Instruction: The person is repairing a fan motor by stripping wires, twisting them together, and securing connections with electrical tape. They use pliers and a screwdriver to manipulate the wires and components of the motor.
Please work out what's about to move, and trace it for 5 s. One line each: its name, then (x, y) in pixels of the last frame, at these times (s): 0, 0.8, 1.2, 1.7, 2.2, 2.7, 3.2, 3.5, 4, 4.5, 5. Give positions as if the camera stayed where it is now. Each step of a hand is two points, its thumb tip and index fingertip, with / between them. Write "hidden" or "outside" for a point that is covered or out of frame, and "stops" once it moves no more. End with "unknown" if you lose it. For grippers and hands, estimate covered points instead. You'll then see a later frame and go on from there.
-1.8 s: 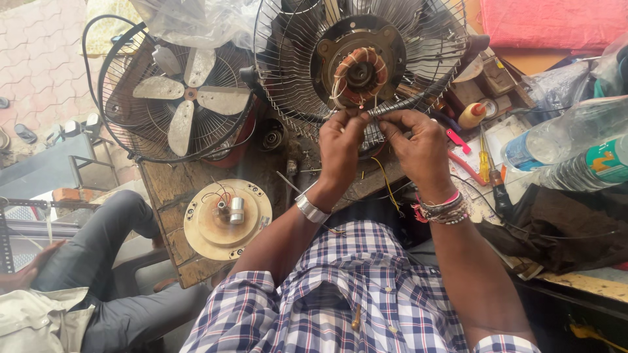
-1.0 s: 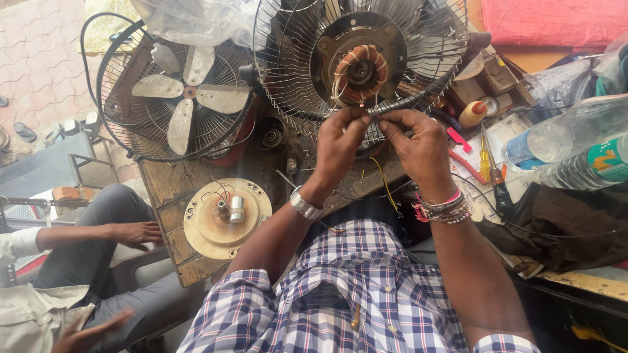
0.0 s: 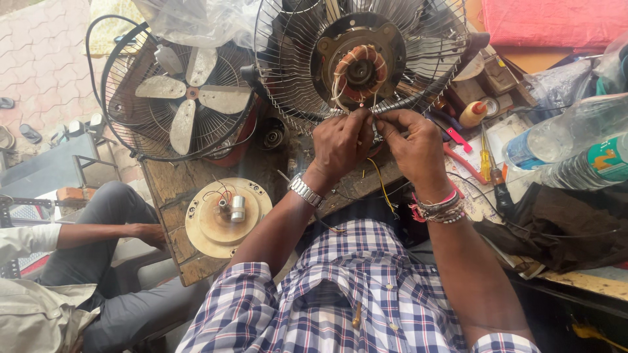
black cable with red and yellow leads: (378, 171) (380, 173) (381, 173) (379, 180) (379, 182) (381, 195) (390, 195) (388, 196) (388, 197) (382, 190) (379, 184)
small white insulating sleeve: hidden hidden hidden (350, 128) (347, 126) (343, 119) (353, 156) (353, 154) (355, 163) (357, 171) (355, 168)
left hand: (370, 118)/(367, 110) (375, 121)/(373, 107) (375, 118)/(372, 111) (370, 111)/(371, 126) (376, 119)/(381, 119) (370, 112)/(375, 113) (382, 156)/(387, 146) (381, 146)/(383, 150) (361, 150)/(364, 148) (384, 167)/(384, 168) (382, 163)/(382, 162)
right hand: (378, 122)/(378, 117) (383, 126)/(384, 121) (383, 125)/(386, 119) (383, 134)/(382, 134) (384, 140)/(383, 142) (379, 169)/(374, 170) (391, 168)/(386, 168) (392, 172)/(388, 170) (392, 173)/(384, 173) (395, 164)/(394, 156) (401, 153)/(402, 154)

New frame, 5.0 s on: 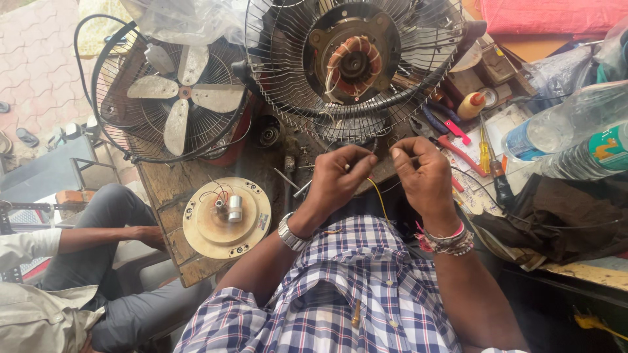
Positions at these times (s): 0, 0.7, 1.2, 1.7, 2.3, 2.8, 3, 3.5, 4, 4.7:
small white insulating sleeve: (346, 167) (349, 166) (339, 163) (329, 146) (343, 153) (341, 152) stops
left hand: (374, 160)/(374, 159) (372, 160)/(372, 156) (366, 161)/(366, 163) (350, 139)/(357, 140) (351, 151)/(362, 151) (348, 141)/(356, 148) (344, 138)/(351, 147) (343, 154)/(354, 146) (367, 176)/(375, 160) (334, 138)/(344, 137)
right hand: (392, 150)/(394, 150) (381, 154)/(383, 148) (380, 150)/(379, 148) (367, 172)/(363, 164) (367, 186)/(361, 178) (367, 186)/(358, 179) (367, 184)/(361, 176) (378, 179)/(372, 171) (369, 175)/(372, 163) (373, 179)/(369, 174)

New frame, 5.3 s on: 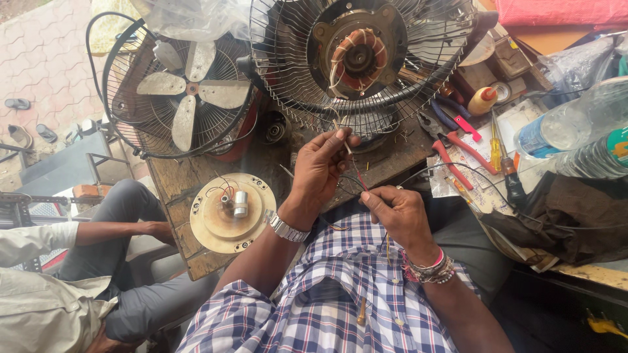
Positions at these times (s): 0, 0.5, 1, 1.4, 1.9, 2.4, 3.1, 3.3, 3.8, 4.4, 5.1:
black cable with red and yellow leads: (369, 194) (369, 194) (370, 192) (372, 191) (372, 189) (375, 189) (378, 187) (371, 179) (369, 176) (339, 188) (358, 173)
small white insulating sleeve: (347, 146) (349, 148) (352, 151) (355, 154) (356, 154) (361, 156) (371, 159) (359, 154) (367, 143) (353, 130) (352, 114)
left hand: (339, 133)/(348, 132) (344, 135)/(352, 132) (348, 140)/(355, 136) (350, 143)/(357, 140) (352, 145)/(358, 144) (354, 145)/(364, 144) (371, 159)/(378, 159) (359, 147)/(367, 148) (371, 159)/(375, 157) (360, 133)/(364, 130) (369, 106)/(373, 105)
right hand: (365, 195)/(362, 201) (365, 194)/(363, 201) (368, 193)/(366, 201) (370, 191)/(366, 199) (375, 183)/(373, 178) (377, 182)/(376, 180) (375, 181)/(376, 175) (371, 184)/(375, 176) (370, 180)/(375, 175) (385, 107)/(383, 108) (382, 107)/(381, 106)

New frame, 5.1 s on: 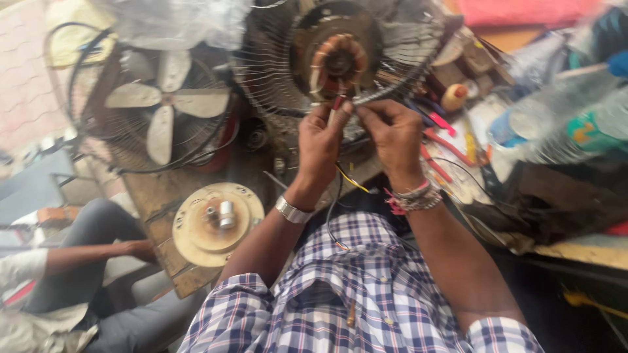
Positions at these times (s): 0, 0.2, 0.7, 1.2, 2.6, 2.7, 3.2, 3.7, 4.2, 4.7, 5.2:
black cable with red and yellow leads: (341, 173) (358, 174) (347, 179) (354, 175) (361, 170) (360, 170) (361, 171) (361, 170) (360, 171) (349, 168) (349, 168)
small white insulating sleeve: (332, 116) (338, 107) (322, 122) (326, 121) (328, 118) (328, 118) (329, 118) (329, 118) (329, 119) (328, 140) (329, 142)
pink-handled blade: (442, 125) (442, 125) (446, 122) (459, 128) (371, 111) (372, 109) (373, 112) (373, 111) (378, 116) hidden hidden
left hand: (348, 107)/(352, 106) (355, 102)/(359, 103) (339, 109)/(341, 111) (345, 111)/(348, 107) (346, 110)/(349, 110) (347, 111)/(350, 110) (346, 111)/(350, 110) (346, 112)/(350, 110) (346, 113)/(349, 111) (332, 119)/(345, 98) (335, 121)/(351, 99)
right hand: (360, 107)/(360, 107) (361, 117)/(362, 115) (448, 119)/(452, 111) (464, 128)/(462, 118) (385, 127)/(375, 106) (385, 126)/(375, 105) (384, 129)/(376, 110) (385, 128)/(375, 107) (390, 126)/(385, 112) (376, 114)/(374, 103) (372, 126)/(369, 106)

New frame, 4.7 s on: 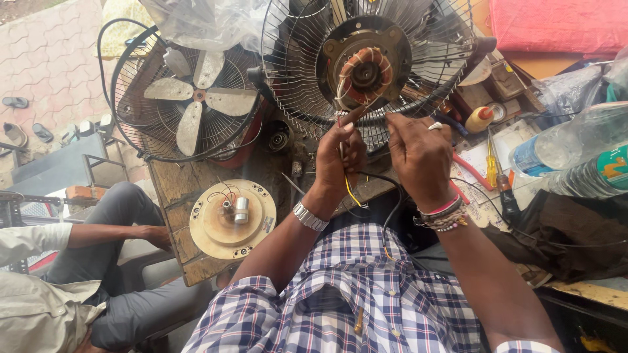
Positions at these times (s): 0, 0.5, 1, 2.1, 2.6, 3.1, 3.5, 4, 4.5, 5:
small white insulating sleeve: (341, 147) (343, 150) (339, 154) (335, 134) (338, 132) (341, 133) (340, 130) (338, 130) (340, 125) (340, 123)
pink-handled blade: hidden hidden hidden (406, 139) (390, 122) hidden hidden hidden hidden hidden
left hand: (348, 127)/(363, 108) (350, 129)/(368, 110) (349, 136)/(365, 118) (350, 125)/(360, 121) (357, 125)/(360, 126) (360, 125)/(362, 126) (358, 124)/(360, 122) (357, 124)/(359, 123) (358, 120)/(363, 116) (358, 120)/(362, 115)
right hand: (390, 126)/(389, 116) (386, 138)/(385, 118) (384, 145)/(381, 124) (388, 133)/(391, 127) (368, 113)/(369, 116) (370, 110)/(371, 111) (374, 104)/(375, 107) stops

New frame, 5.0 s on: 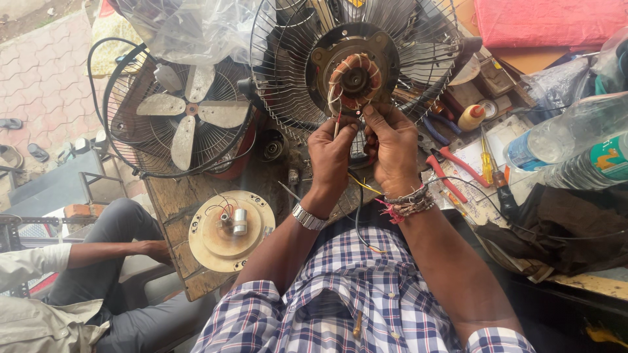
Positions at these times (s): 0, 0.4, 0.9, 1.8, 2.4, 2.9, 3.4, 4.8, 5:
black cable with red and yellow leads: (357, 183) (360, 184) (360, 185) (357, 185) (358, 184) (358, 183) (353, 191) (334, 189) (334, 189)
pink-handled blade: hidden (378, 150) (402, 110) (387, 137) (388, 139) (392, 126) (397, 113) (408, 164) (406, 158)
left hand: (353, 126)/(357, 121) (357, 129)/(361, 126) (357, 129)/(360, 127) (353, 128)/(357, 124) (354, 126)/(357, 124) (354, 124)/(359, 121) (343, 131)/(346, 130) (374, 60)/outside (377, 51)/outside
right hand: (369, 109)/(370, 111) (371, 112)/(372, 116) (375, 105)/(379, 97) (382, 104)/(379, 106) (383, 107)/(380, 105) (380, 102)/(379, 104) (379, 110)/(382, 109) (400, 131)/(411, 124) (405, 122)/(396, 118)

